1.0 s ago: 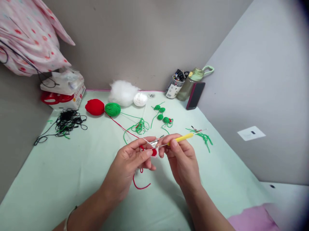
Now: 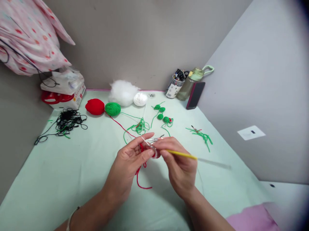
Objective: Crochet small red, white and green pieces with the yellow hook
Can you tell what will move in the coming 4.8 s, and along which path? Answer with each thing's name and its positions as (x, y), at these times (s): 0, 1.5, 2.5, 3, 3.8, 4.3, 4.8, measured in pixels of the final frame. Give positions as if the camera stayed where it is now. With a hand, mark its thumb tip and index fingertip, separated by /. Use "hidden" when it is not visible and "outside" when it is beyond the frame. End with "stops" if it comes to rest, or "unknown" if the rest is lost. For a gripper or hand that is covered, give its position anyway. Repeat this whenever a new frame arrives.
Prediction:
yellow crochet hook: (182, 154) (187, 145) (184, 139) (191, 145) (163, 182) (178, 160) (180, 145)
red and white crochet piece: (154, 153) (149, 152) (151, 153) (149, 149) (147, 151) (150, 150) (151, 150)
right hand: (159, 150)/(151, 148) (171, 145)/(162, 146) (174, 140)/(164, 145) (172, 145)/(164, 145) (155, 159)/(147, 154) (157, 152)/(149, 148) (164, 144)/(156, 144)

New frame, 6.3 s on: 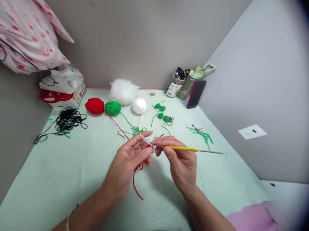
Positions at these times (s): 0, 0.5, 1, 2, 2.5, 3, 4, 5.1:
yellow crochet hook: (182, 149) (178, 148) (188, 157) (180, 147) (185, 139) (186, 169) (191, 143) (193, 145)
left hand: (155, 145)/(153, 133) (156, 145)/(155, 134) (153, 145)/(152, 134) (154, 144)/(153, 134) (155, 145)/(155, 136) (153, 146)/(151, 131) (150, 142)/(153, 139) (149, 143)/(153, 144)
right hand: (162, 146)/(153, 145) (163, 144)/(156, 145) (166, 152)/(157, 149) (164, 143)/(157, 145) (173, 139)/(164, 141) (162, 157)/(151, 153) (178, 142)/(168, 144) (176, 143)/(168, 144)

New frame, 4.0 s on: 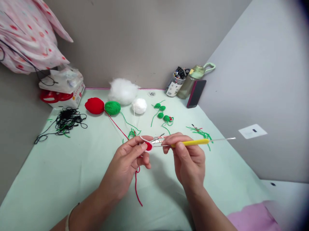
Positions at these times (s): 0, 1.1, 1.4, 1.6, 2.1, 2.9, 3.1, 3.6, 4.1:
yellow crochet hook: (191, 143) (193, 145) (193, 145) (193, 147) (185, 167) (185, 159) (187, 167) (191, 153) (191, 145)
red and white crochet piece: (148, 147) (149, 148) (149, 149) (149, 149) (151, 149) (154, 151) (153, 149) stops
left hand: (150, 142)/(153, 139) (149, 143)/(153, 144) (150, 142)/(153, 143) (151, 143)/(153, 144) (152, 143)/(152, 142) (158, 147)/(156, 138) (156, 145)/(155, 137) (153, 145)/(153, 136) (152, 145)/(152, 132)
right hand: (178, 141)/(168, 144) (176, 143)/(168, 144) (176, 142)/(167, 143) (175, 143)/(166, 144) (165, 153)/(156, 150) (165, 147)/(157, 145) (166, 152)/(159, 150) (172, 149)/(162, 147) (174, 144)/(164, 146)

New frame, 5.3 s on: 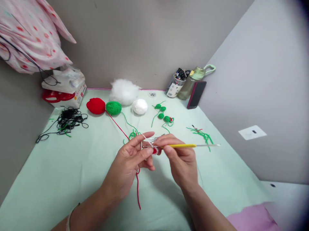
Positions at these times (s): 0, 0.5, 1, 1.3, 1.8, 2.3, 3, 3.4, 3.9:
yellow crochet hook: (181, 146) (186, 140) (183, 136) (184, 145) (186, 166) (183, 149) (183, 158) (183, 146) (185, 137)
left hand: (155, 144)/(154, 132) (156, 145)/(154, 132) (158, 150)/(159, 136) (156, 144)/(156, 136) (155, 146)/(153, 133) (157, 147)/(157, 137) (156, 146)/(154, 133) (157, 147)/(156, 135) (154, 143)/(156, 137)
right hand: (166, 144)/(159, 145) (174, 141)/(164, 143) (174, 138)/(166, 144) (168, 144)/(161, 144) (163, 157)/(153, 153) (167, 147)/(158, 147) (161, 150)/(153, 149) (167, 144)/(160, 144) (175, 138)/(167, 142)

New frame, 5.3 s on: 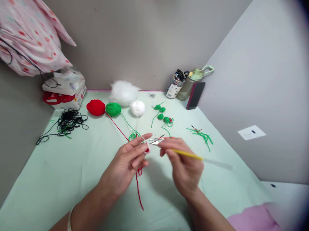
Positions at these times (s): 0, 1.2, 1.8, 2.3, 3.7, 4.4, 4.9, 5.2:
yellow crochet hook: (185, 154) (184, 167) (187, 158) (185, 162) (184, 147) (189, 146) (184, 139) (190, 151)
red and white crochet piece: (147, 148) (148, 149) (149, 149) (147, 149) (150, 151) (153, 152) (154, 153) (150, 150)
left hand: (152, 143)/(154, 136) (152, 145)/(151, 136) (152, 145)/(148, 132) (151, 144)/(146, 131) (157, 150)/(148, 128) (154, 146)/(152, 133) (154, 147)/(147, 129) (151, 146)/(143, 126)
right hand: (166, 148)/(159, 144) (164, 157)/(154, 155) (167, 151)/(158, 153) (164, 155)/(154, 154) (168, 147)/(161, 146) (173, 144)/(165, 145) (175, 139)/(167, 144) (173, 148)/(162, 149)

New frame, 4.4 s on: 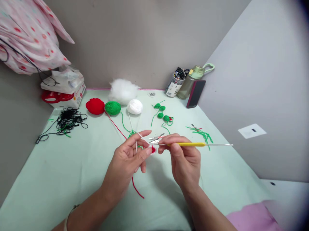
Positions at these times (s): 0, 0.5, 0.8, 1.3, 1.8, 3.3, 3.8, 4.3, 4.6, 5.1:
yellow crochet hook: (188, 144) (183, 137) (190, 150) (189, 155) (182, 158) (150, 125) (160, 134) (165, 143) (167, 149) (181, 139)
red and white crochet piece: (152, 150) (153, 152) (150, 148) (150, 149) (152, 151) (128, 139) (137, 144) (141, 149) (148, 148) (167, 144)
left hand: (153, 144)/(151, 132) (153, 145)/(147, 128) (151, 144)/(142, 124) (153, 144)/(150, 132) (156, 147)/(148, 127) (131, 131)/(127, 124) (139, 136)/(136, 128) (143, 138)/(142, 133) (151, 142)/(147, 133) (142, 142)/(145, 135)
right hand: (173, 143)/(164, 144) (174, 138)/(166, 143) (172, 147)/(161, 147) (168, 149)/(160, 146) (162, 152)/(155, 151) unknown

